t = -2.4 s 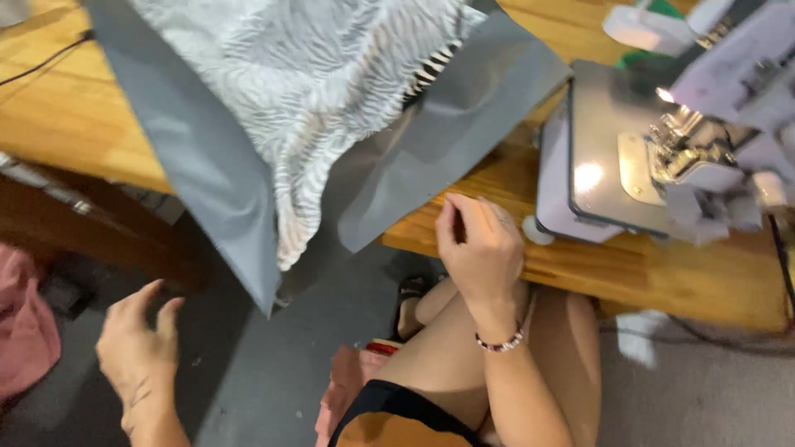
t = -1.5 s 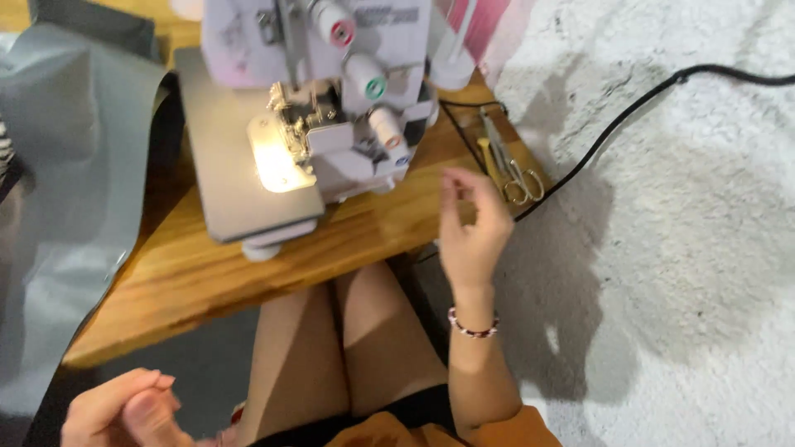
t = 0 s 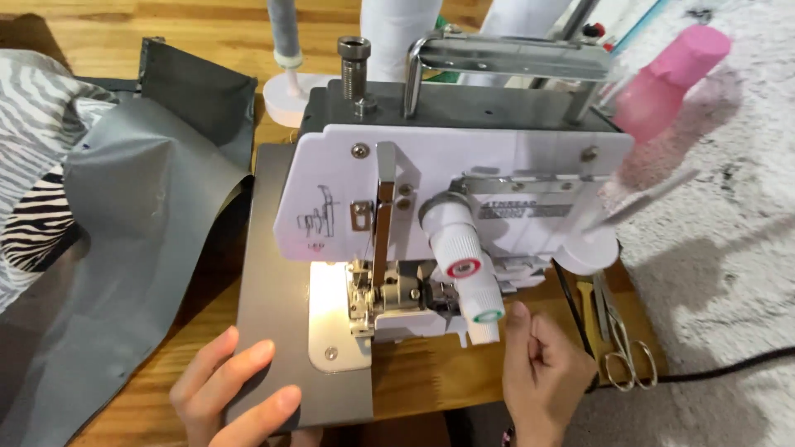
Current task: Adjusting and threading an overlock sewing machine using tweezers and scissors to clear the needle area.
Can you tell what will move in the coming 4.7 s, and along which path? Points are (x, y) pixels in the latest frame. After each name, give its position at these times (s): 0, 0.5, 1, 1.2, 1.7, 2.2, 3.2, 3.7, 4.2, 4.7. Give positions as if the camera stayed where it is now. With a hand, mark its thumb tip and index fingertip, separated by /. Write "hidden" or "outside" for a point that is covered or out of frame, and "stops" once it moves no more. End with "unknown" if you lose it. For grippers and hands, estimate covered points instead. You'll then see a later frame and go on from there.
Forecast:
white plastic side cover: hidden hidden (238, 351) (225, 378) (255, 354) (144, 279) (142, 268) stops
white hinged looper cover: (416, 325) (416, 325) (409, 328) (421, 381) (419, 381) (419, 376) (417, 378) (417, 378) (417, 375) (425, 384)
right hand: (518, 309)/(530, 367) (519, 309)/(533, 366) (450, 345)/(501, 300) (464, 355)/(504, 299) (460, 366)/(507, 303) (460, 365)/(508, 304) (458, 361)/(507, 300) (458, 361)/(506, 301) (457, 362)/(508, 299) (458, 360)/(502, 304)

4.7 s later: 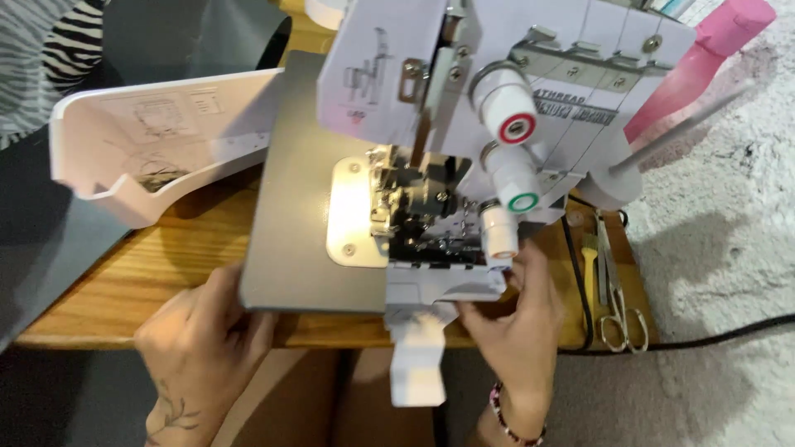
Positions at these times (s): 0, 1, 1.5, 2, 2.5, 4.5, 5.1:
thin dark sewing thread: hidden (344, 149) (356, 154) (363, 150) (357, 149) hidden hidden
left hand: (253, 305)/(245, 281) (315, 125)/(366, 117) (351, 127)/(268, 99) (368, 121)/(282, 118) (360, 121)/(271, 116) unknown
right hand: (462, 297)/(513, 244) (462, 299)/(511, 246) (460, 299)/(498, 265) (562, 206)/(556, 211) (575, 222)/(583, 190) (574, 197)/(547, 237) (575, 201)/(564, 217)

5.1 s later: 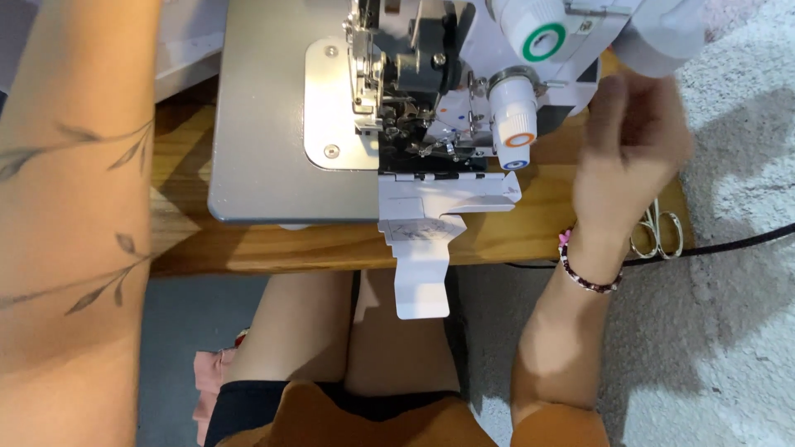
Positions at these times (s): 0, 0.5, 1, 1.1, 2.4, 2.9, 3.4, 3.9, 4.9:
white hinged looper cover: (431, 221) (431, 221) (431, 221) (431, 221) (429, 225) (426, 227) (432, 221) (456, 210) (435, 222)
thin dark sewing thread: hidden hidden hidden hidden (429, 192) (430, 216) (472, 185) (476, 181) (485, 172)
right hand: (619, 76)/(603, 100) (431, 208)/(437, 208) (395, 126)/(395, 123) (411, 135)/(397, 124) (455, 230)/(472, 255) (459, 253)/(491, 293) (512, 213)/(529, 250) (539, 167)/(560, 213) (541, 178)/(549, 225)

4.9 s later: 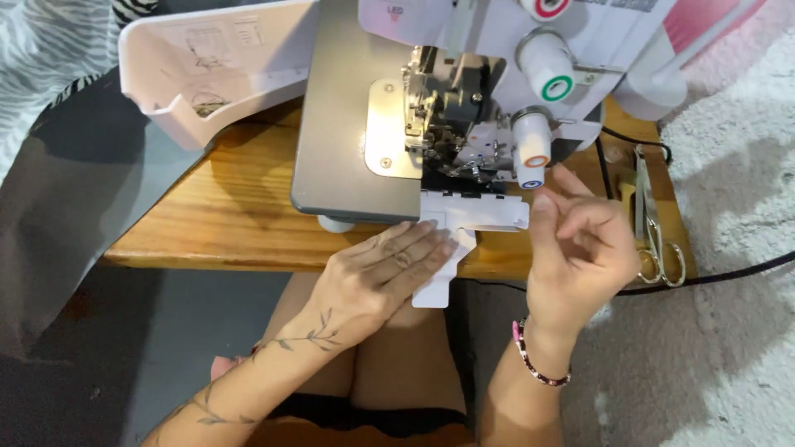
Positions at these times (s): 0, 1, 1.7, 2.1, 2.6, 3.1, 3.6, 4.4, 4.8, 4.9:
thin dark sewing thread: (503, 189) (454, 219) (447, 232) (457, 221) (507, 198) (534, 206) (520, 197) (436, 217) (464, 185) (456, 180)
left hand: (434, 268)/(451, 245) (423, 187)/(412, 188) (401, 298)/(401, 308) (395, 251)/(398, 246) (364, 175)/(357, 183) (354, 186)/(346, 197) (345, 157)/(350, 175) (429, 213)/(428, 212) (407, 184)/(403, 193) (397, 168)/(397, 179)
right hand: (550, 196)/(556, 234) (468, 245)/(490, 303) (453, 263)/(484, 326) (470, 247)/(494, 317) (555, 211)/(552, 281) (584, 220)/(582, 295) (569, 215)/(573, 280) (443, 234)/(445, 220) (470, 191)/(472, 185) (462, 185)/(468, 181)

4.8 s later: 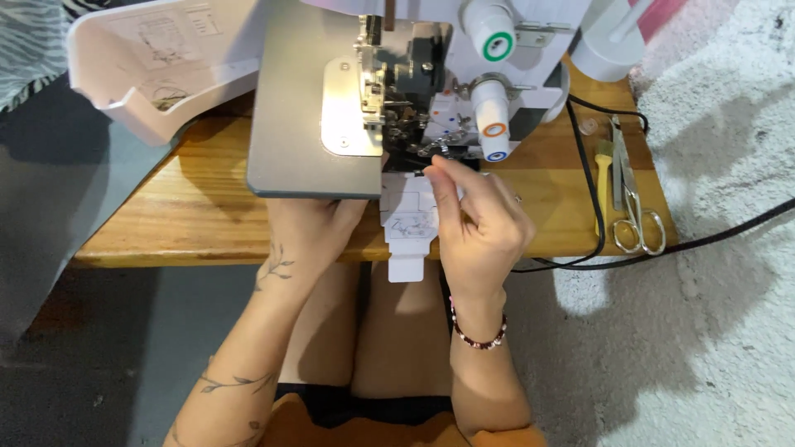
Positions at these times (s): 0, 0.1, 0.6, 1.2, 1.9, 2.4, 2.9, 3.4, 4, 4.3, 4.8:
silver metal scissors: (631, 204) (631, 204) (631, 204) (631, 204) (631, 204) (631, 204) (631, 204) (637, 212) (580, 333) (547, 297) (599, 272)
thin dark sewing thread: (429, 161) (420, 157) (418, 141) (430, 127) (455, 113) (463, 181) (587, 247) (601, 234) (621, 216) (616, 221) (599, 225)
left hand: (374, 164)/(371, 174) (364, 150)/(364, 161) (322, 135)/(333, 146) (314, 137)/(316, 134) (314, 136)/(292, 125) (374, 224)/(372, 222) (563, 233)/(560, 244) (609, 230)/(598, 237) (611, 212)/(617, 207) (607, 212)/(597, 216) (590, 222)/(595, 219)
right hand: (435, 167)/(437, 160) (427, 161)/(432, 157) (422, 147)/(430, 144) (432, 134)/(441, 137) (453, 121)/(462, 124) (471, 183)/(473, 204) (621, 248)/(618, 254) (651, 256)/(652, 248) (572, 394)/(546, 329) (549, 343)/(512, 336) (538, 302)/(546, 313)

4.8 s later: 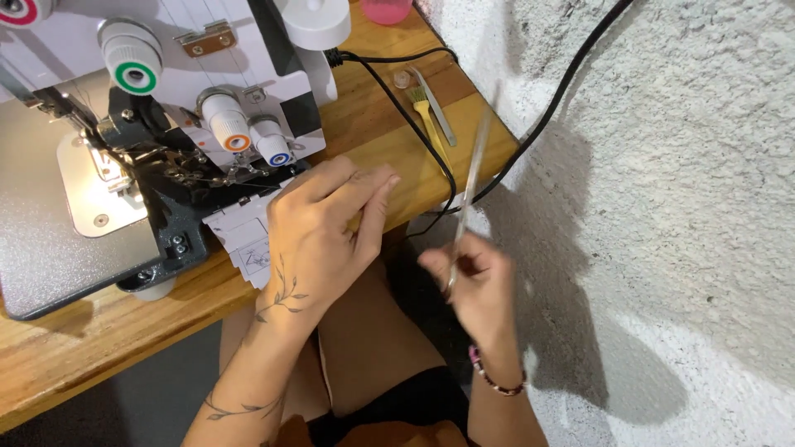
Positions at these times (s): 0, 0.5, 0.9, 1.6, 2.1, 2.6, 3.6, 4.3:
silver metal scissors: (467, 205) (477, 145) (453, 130) stops
thin dark sewing thread: (397, 178) (469, 204) (443, 221) (386, 225) (372, 218) (345, 224) (226, 259) (191, 171)
left hand: (387, 179)/(393, 173) (457, 199)/(467, 196) (434, 218)/(443, 216) (370, 226)/(380, 228) (348, 229)/(357, 224) (287, 237)/(307, 238) (215, 280)/(215, 270) (171, 302)/(181, 289)
right hand: (423, 258)/(435, 264) (484, 180)/(492, 180) (470, 133)/(469, 126) (375, 259)/(392, 213) (393, 209)/(397, 213) (395, 210)/(399, 219) (240, 260)/(249, 256) (198, 167)/(208, 167)

